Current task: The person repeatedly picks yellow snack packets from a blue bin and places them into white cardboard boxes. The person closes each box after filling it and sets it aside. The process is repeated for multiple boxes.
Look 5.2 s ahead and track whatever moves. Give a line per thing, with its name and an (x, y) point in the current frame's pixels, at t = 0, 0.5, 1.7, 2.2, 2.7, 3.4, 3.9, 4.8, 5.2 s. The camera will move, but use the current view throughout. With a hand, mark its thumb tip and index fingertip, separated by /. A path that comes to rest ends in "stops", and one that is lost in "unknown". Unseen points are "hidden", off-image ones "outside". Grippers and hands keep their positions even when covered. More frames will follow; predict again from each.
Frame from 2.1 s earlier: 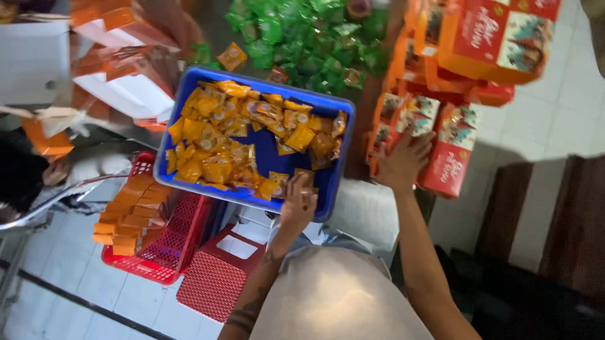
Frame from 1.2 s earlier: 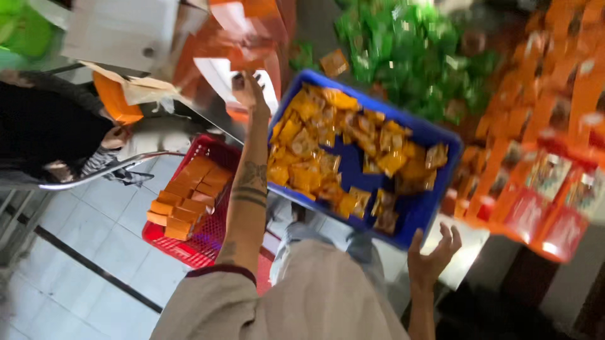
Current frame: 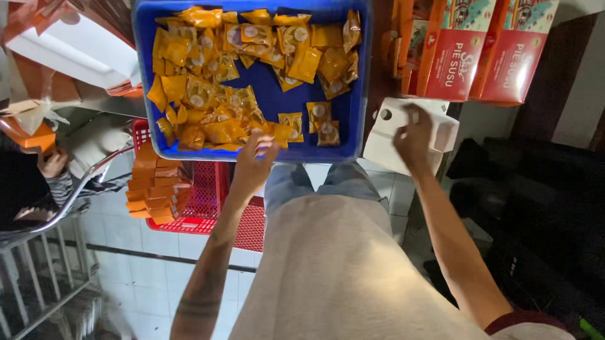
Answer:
bunch of yellow snack packets: (323, 124) (319, 122) (267, 100) (233, 88) (264, 90) (419, 156) (392, 144) (362, 120) (362, 120)
bunch of yellow snack packets: hidden hidden hidden hidden hidden hidden hidden (303, 56) (282, 83)
left hand: (277, 149)/(272, 141) (292, 141)/(287, 137) (272, 100)/(273, 100) (226, 72)/(256, 87) (258, 72)/(286, 87) (407, 158)/(398, 142) (378, 137)/(384, 136) (298, 73)/(288, 34) (280, 90)/(283, 77)
right hand: (404, 134)/(405, 110) (327, 129)/(330, 109) (268, 108)/(278, 95) (281, 44)/(279, 32) (249, 120)/(268, 76) (412, 149)/(416, 157) (381, 144)/(391, 142) (317, 82)/(331, 53) (312, 73)/(320, 80)

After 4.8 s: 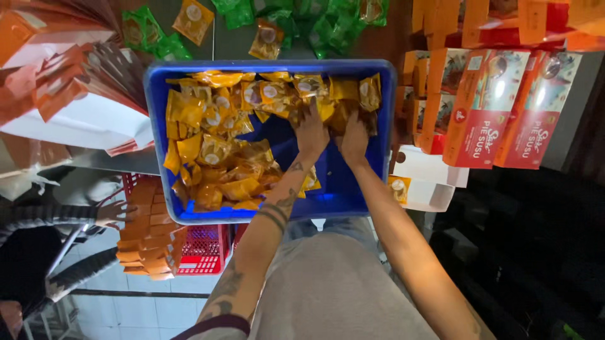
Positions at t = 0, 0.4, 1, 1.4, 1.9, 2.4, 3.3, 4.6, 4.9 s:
bunch of yellow snack packets: (326, 113) (307, 141) (283, 135) (288, 138) (387, 167) (422, 205) (422, 194) (422, 189) (422, 189)
bunch of yellow snack packets: hidden hidden hidden hidden hidden hidden hidden (236, 168) (230, 184)
left hand: (320, 129)/(312, 94) (302, 146)/(300, 128) (284, 124)/(283, 124) (278, 128)/(294, 127) (385, 153)/(401, 156) (450, 209)/(439, 195) (426, 201)/(394, 186) (239, 189)/(235, 178) (219, 184)/(215, 174)
right hand: (340, 138)/(354, 111) (342, 138)/(348, 141) (305, 108)/(313, 85) (310, 111)/(307, 92) (388, 194)/(410, 164) (425, 242)/(453, 195) (426, 195)/(430, 196) (236, 175)/(238, 151) (233, 200)/(227, 171)

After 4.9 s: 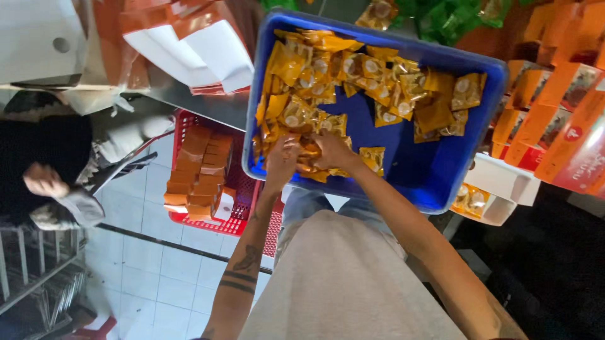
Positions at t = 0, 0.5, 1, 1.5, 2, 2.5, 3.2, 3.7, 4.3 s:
bunch of yellow snack packets: (307, 151) (337, 149) (435, 180) (510, 221) (508, 223) (509, 213) (463, 201) (498, 224) (528, 240)
left hand: (300, 147)/(296, 137) (306, 142)/(301, 134) (432, 177)/(410, 153) (482, 201)/(483, 197) (485, 202)/(480, 188) (464, 199)/(461, 197) (497, 201)/(488, 183) (489, 227)/(484, 206) (553, 246)/(520, 214)
right hand: (306, 168)/(305, 137) (340, 143)/(350, 131) (441, 192)/(450, 181) (539, 245)/(551, 236) (556, 236)/(551, 228) (554, 230)/(569, 226) (467, 215)/(497, 201) (536, 237)/(581, 227) (533, 248)/(546, 237)

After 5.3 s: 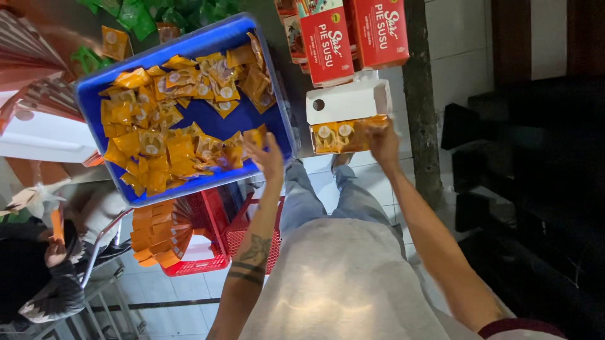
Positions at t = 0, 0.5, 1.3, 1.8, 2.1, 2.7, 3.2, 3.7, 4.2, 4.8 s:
red and orange Pie Susu box with white interior: (349, 116) (345, 119) (344, 118) (354, 125) (351, 131) (354, 130) outside outside stops
red and orange Pie Susu box with white interior: hidden hidden hidden hidden hidden (27, 137) (27, 137) (27, 137) (12, 144) (281, 122)
left hand: (271, 131)/(245, 134) (332, 140)/(308, 136) (319, 104)/(294, 97) (326, 127)/(336, 114) (353, 150)/(338, 121) (351, 146)/(340, 111) outside (166, 91)/(124, 83) outside (192, 147)/(196, 126)
right hand: (364, 126)/(379, 114) (373, 121)/(390, 114) (379, 104)/(385, 89) (393, 120)/(384, 108) (362, 148)/(371, 113) (373, 149)/(400, 117) (403, 150)/(450, 129) (331, 148)/(341, 126) (250, 122)/(255, 110) (306, 122)/(315, 121)

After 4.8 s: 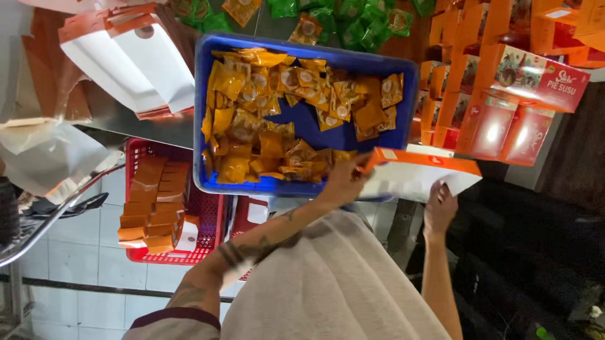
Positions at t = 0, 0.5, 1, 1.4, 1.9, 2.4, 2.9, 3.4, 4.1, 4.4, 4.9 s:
red and orange Pie Susu box with white interior: (419, 175) (442, 189) (429, 172) stops
bunch of yellow snack packets: hidden hidden hidden (298, 176) (276, 167) (262, 156) (255, 162) (279, 156) (262, 179) (246, 175) (237, 172)
left hand: (377, 179)/(380, 160) (397, 202)/(387, 184) (310, 183)/(298, 174) (296, 172)/(289, 168) (286, 163)/(284, 162) (258, 142)/(271, 144) (258, 146)/(262, 148) (277, 144)/(271, 150) (261, 160)/(273, 163) (256, 177)/(260, 174) (242, 165)/(252, 161)
right hand: (441, 184)/(439, 183) (464, 207)/(460, 215) (377, 177)/(377, 171) (316, 169)/(316, 165) (326, 167)/(325, 162) (301, 166)/(307, 152) (310, 158)/(316, 155) (302, 157)/(304, 155) (266, 173)/(262, 159) (302, 128)/(301, 133) (355, 122)/(355, 125)

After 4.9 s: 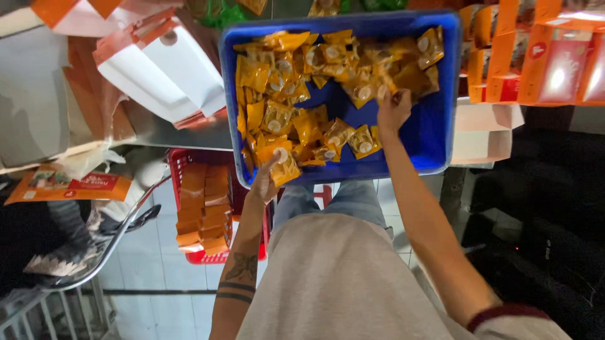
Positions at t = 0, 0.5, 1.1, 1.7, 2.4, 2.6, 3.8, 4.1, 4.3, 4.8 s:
yellow snack packet: (386, 135) (386, 135) (386, 135) (386, 135) (386, 135) (386, 135) (395, 113) hidden hidden hidden
bunch of yellow snack packets: (280, 162) (391, 154) (455, 165) (481, 157) (454, 145) (452, 143) (468, 149) stops
bunch of yellow snack packets: hidden hidden hidden hidden hidden (392, 143) (377, 102) (336, 98) (332, 102) (335, 96)
left hand: (283, 155)/(291, 150) (398, 144)/(431, 159) (497, 150)/(507, 164) (543, 137)/(547, 140) (498, 166)/(453, 157) (490, 169)/(468, 160) (379, 111)/(372, 107) (337, 89)/(350, 102) (323, 85)/(335, 93) (328, 89)/(326, 93)
right hand: (395, 89)/(396, 92) (442, 141)/(437, 131) (524, 174)/(530, 157) (591, 156)/(543, 154) (483, 145)/(492, 142) (483, 147)/(508, 133) (392, 114)/(400, 109) (348, 101)/(347, 101) (366, 75)/(379, 65) (401, 93)/(406, 93)

